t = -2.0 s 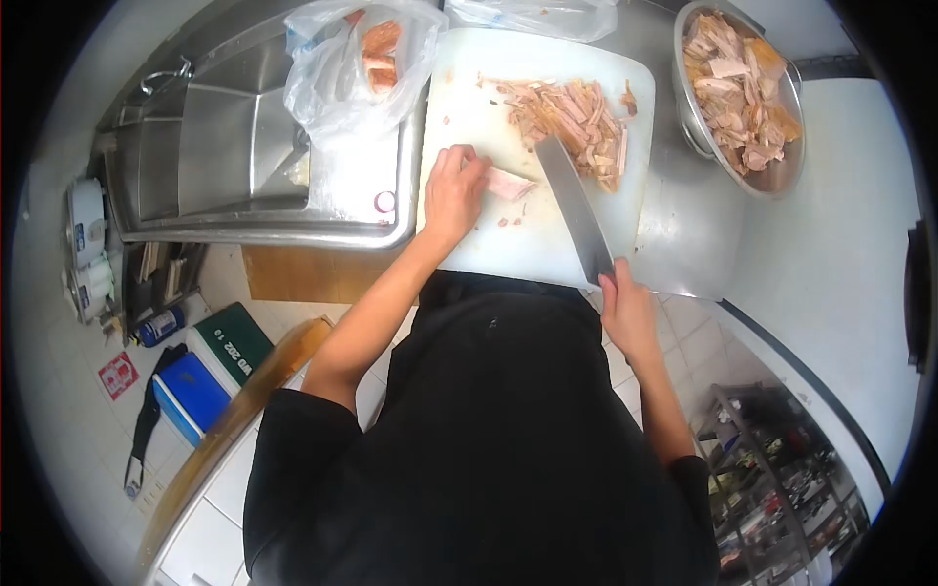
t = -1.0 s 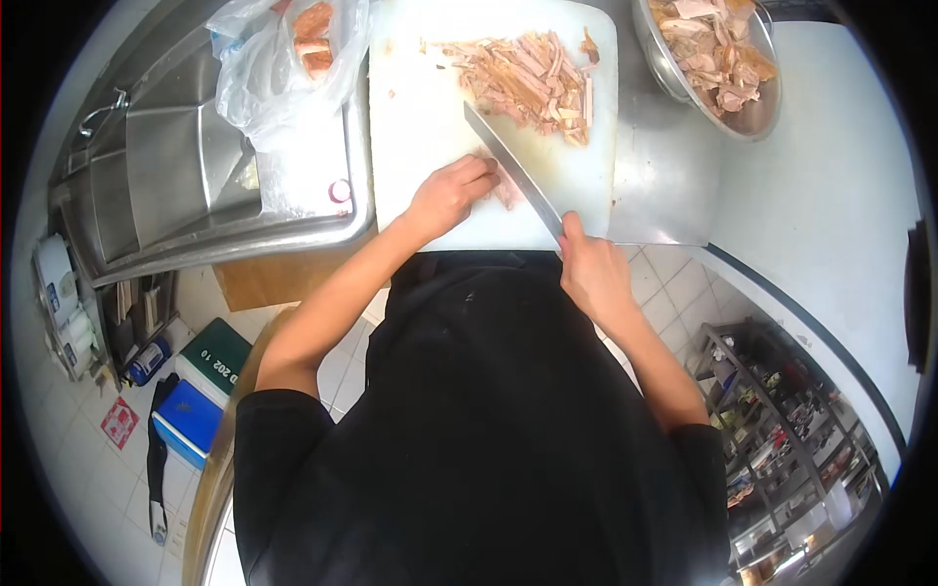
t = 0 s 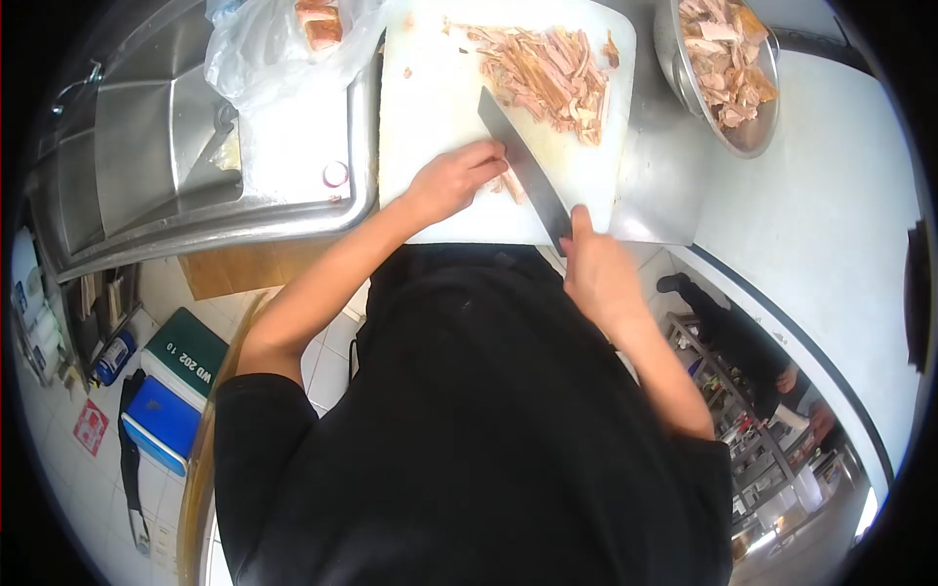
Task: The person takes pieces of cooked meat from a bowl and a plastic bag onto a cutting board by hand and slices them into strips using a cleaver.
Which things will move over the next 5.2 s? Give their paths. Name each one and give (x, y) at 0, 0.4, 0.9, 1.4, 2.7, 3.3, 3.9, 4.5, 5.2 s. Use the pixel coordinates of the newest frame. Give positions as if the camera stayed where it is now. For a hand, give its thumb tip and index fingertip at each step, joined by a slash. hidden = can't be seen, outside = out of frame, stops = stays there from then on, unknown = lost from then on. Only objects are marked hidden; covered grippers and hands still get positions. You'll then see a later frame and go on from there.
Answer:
steel cleaver: (526, 170) (518, 155) (526, 120) (522, 163) (616, 179) (605, 156) (558, 174) (572, 183) (541, 195)
pale pink piece of meat: (506, 179) (506, 179) (506, 179) (506, 179) (530, 157) (527, 149) (515, 163) stops
left hand: (478, 176)/(504, 165) (478, 174)/(502, 164) (475, 177)/(500, 166) (474, 177)/(502, 165) (515, 159)/(533, 147) (497, 160)/(522, 149) (477, 170)/(501, 159) (461, 190)/(480, 180) (417, 193)/(432, 179)
right hand: (568, 237)/(572, 212) (554, 220)/(565, 194) (564, 198)/(578, 179) (553, 239)/(566, 219) (631, 255)/(644, 238) (616, 254)/(625, 242) (587, 240)/(596, 224) (599, 255)/(611, 240) (571, 262)/(580, 246)

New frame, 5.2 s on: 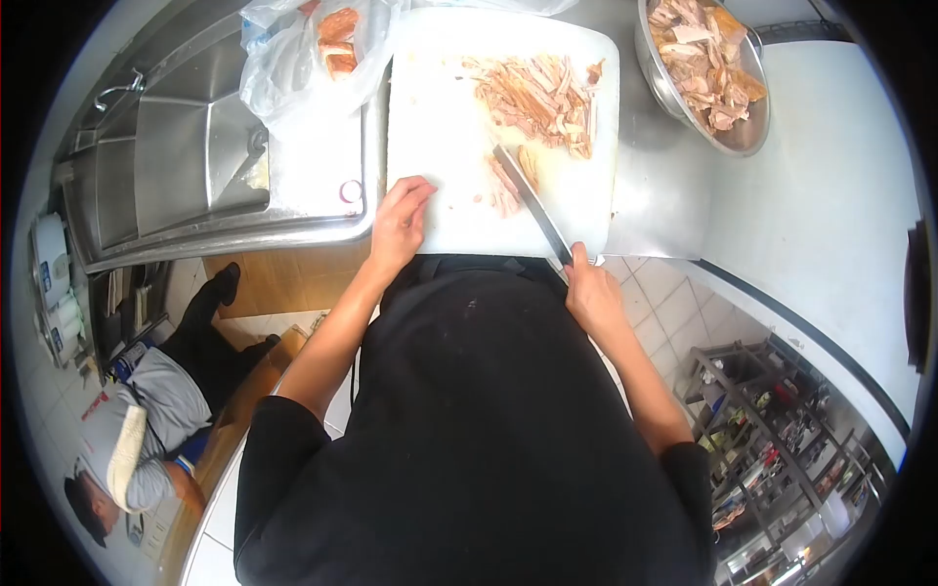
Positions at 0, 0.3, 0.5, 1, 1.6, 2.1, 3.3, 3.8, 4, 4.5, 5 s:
steel cleaver: (533, 205) (592, 182) (590, 176) (530, 206) (542, 200) (546, 205) hidden (604, 213) (608, 210) (612, 188) (552, 140)
pink meat slice with brown edge: hidden hidden hidden hidden hidden hidden hidden (698, 46) (699, 61) (685, 37) (498, 160)
left hand: (418, 204)/(430, 190) (475, 209)/(505, 184) (474, 206)/(501, 186) (397, 205)/(412, 183) (394, 196)/(404, 177) (400, 201)/(410, 175) (545, 53)/(540, 27) (684, 54)/(677, 49) (693, 70)/(685, 63) (653, 27)/(662, 22) (446, 191)/(464, 168)
right hand: (566, 270)/(574, 253) (615, 264)/(626, 252) (605, 271)/(617, 261) (566, 275)/(578, 261) (568, 281)/(579, 269) (579, 278)/(589, 271) (645, 263)/(651, 246) (629, 274)/(625, 247) (635, 272)/(627, 247) (646, 252)/(641, 234) (603, 227)/(605, 211)

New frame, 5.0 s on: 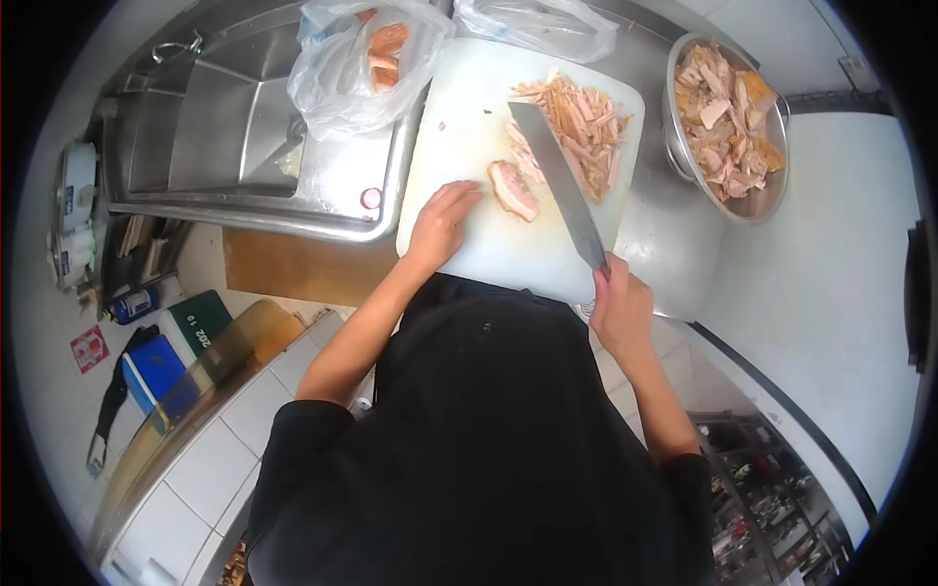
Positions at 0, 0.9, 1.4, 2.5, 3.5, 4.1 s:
steel cleaver: (560, 185) (534, 207) (554, 209) (570, 231) (557, 196) (598, 215)
pink meat slice with brown edge: (513, 190) (513, 190) (513, 190) (513, 190) (546, 152) hidden
left hand: (457, 215)/(477, 197) (424, 212)/(442, 188) (389, 208)/(406, 183) (407, 209)/(422, 186) (409, 176)/(429, 154) (694, 137)/(714, 141)
right hand: (593, 273)/(597, 259) (580, 265)/(585, 252) (596, 280)/(603, 266) (605, 305)/(613, 296) (613, 240)/(615, 229) (625, 290)/(628, 274)

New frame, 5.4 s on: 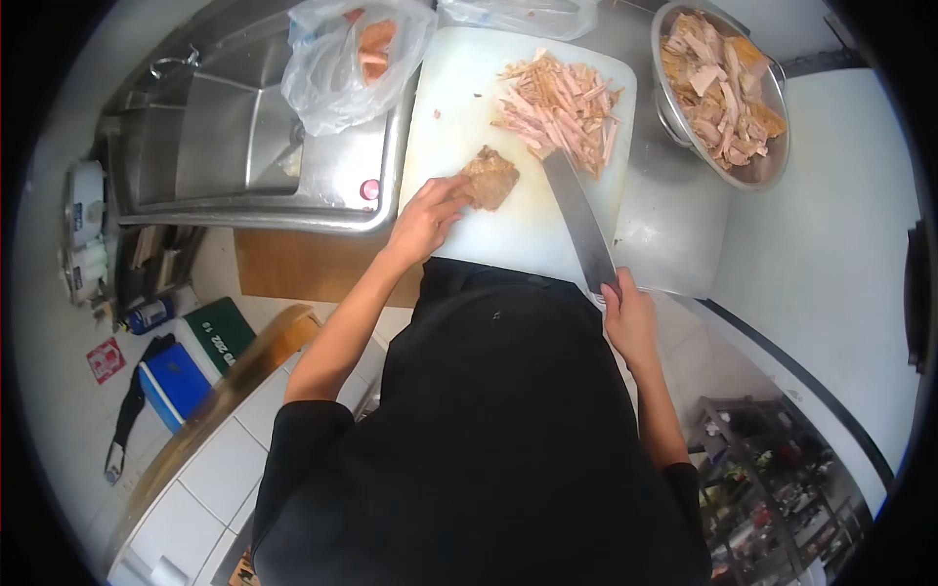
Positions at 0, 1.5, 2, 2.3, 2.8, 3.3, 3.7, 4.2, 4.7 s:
steel cleaver: (580, 221) (539, 190) (517, 211) (513, 213) (522, 209) (504, 220) (502, 213) (563, 141) (564, 181)
left hand: (455, 213)/(470, 199) (447, 211)/(458, 193) (437, 219)/(449, 200) (412, 217)/(425, 199) (370, 201)/(381, 181) (366, 200)/(376, 179) (362, 203)/(371, 179) (379, 139)/(390, 106) (728, 114)/(729, 108)
right hand: (604, 288)/(612, 274) (560, 265)/(571, 257) (554, 275)/(560, 264) (544, 281)/(555, 269) (540, 284)/(550, 272) (539, 282)/(546, 273) (547, 273)/(553, 262) (611, 205)/(615, 192) (595, 253)/(597, 237)

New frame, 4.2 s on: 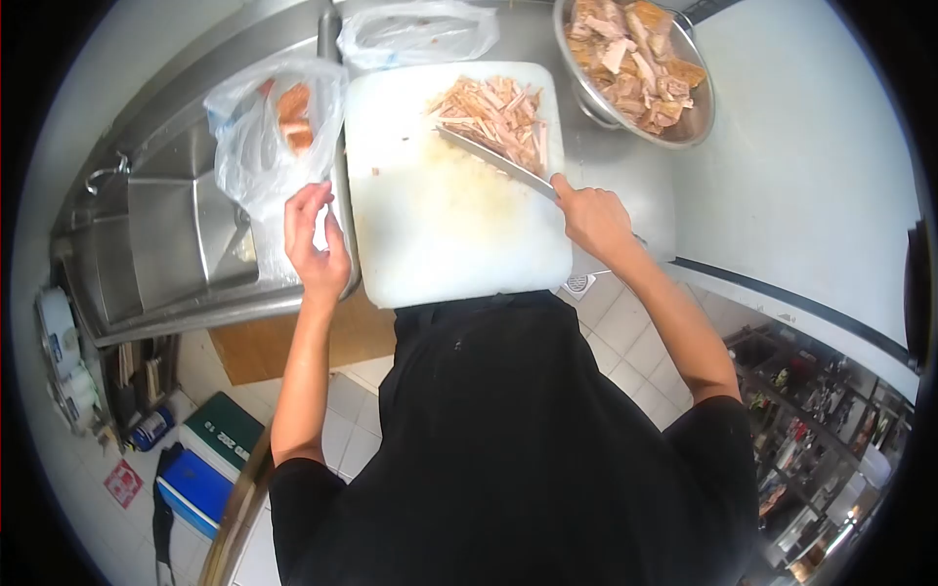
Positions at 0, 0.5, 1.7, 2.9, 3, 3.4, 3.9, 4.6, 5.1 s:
steel cleaver: (498, 163) (511, 202) (527, 218) (467, 185) (474, 166) (469, 183) (465, 227) (470, 241) (476, 228)
narrow brown piece of meat: hidden hidden (439, 210) (418, 228) stops
left hand: (327, 216)/(329, 183) (647, 86)/(647, 80) (413, 240)/(428, 230) (393, 258)/(404, 247) (395, 257)/(403, 250) (393, 258)/(400, 250) (393, 255)/(397, 252) (402, 256)/(401, 258) (398, 262)/(403, 260)
right hand: (560, 210)/(561, 196) (559, 259)/(556, 244) (569, 260)/(567, 243) (540, 241)/(540, 223) (532, 237)/(533, 221) (525, 251)/(527, 237) (523, 258)/(523, 244) (522, 277)/(522, 262) (515, 305)/(523, 290)

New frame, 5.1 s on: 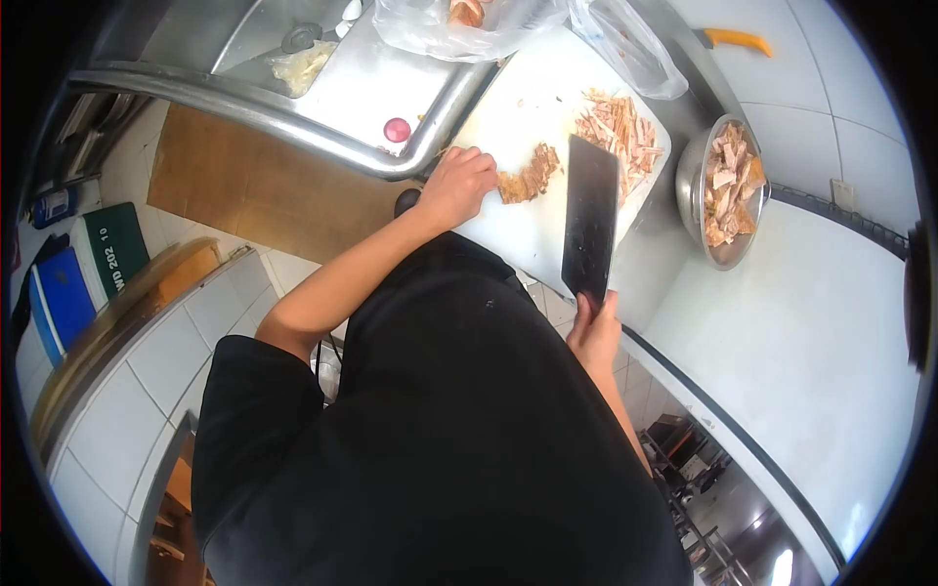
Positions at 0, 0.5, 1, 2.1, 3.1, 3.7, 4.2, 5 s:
steel cleaver: (591, 217) (538, 228) (548, 229) (596, 192) (613, 204) (631, 238) (586, 193) (547, 165)
oblong meat chunk with golden skin: hidden hidden hidden hidden (768, 198) (579, 193) (556, 188) (556, 188)
left hand: (484, 189)/(491, 190) (427, 148)/(444, 138) (406, 142)/(423, 128) (553, 105)/(578, 97) (778, 209)/(777, 182) (562, 201)/(580, 196) (533, 192)/(547, 186) (532, 190)/(544, 182)
right hand: (578, 296)/(593, 289) (548, 296)/(560, 285) (547, 302)/(560, 293) (602, 270)/(610, 244) (600, 265)/(599, 251) (635, 290)/(638, 280) (613, 254)/(619, 246) (569, 239)/(576, 227)

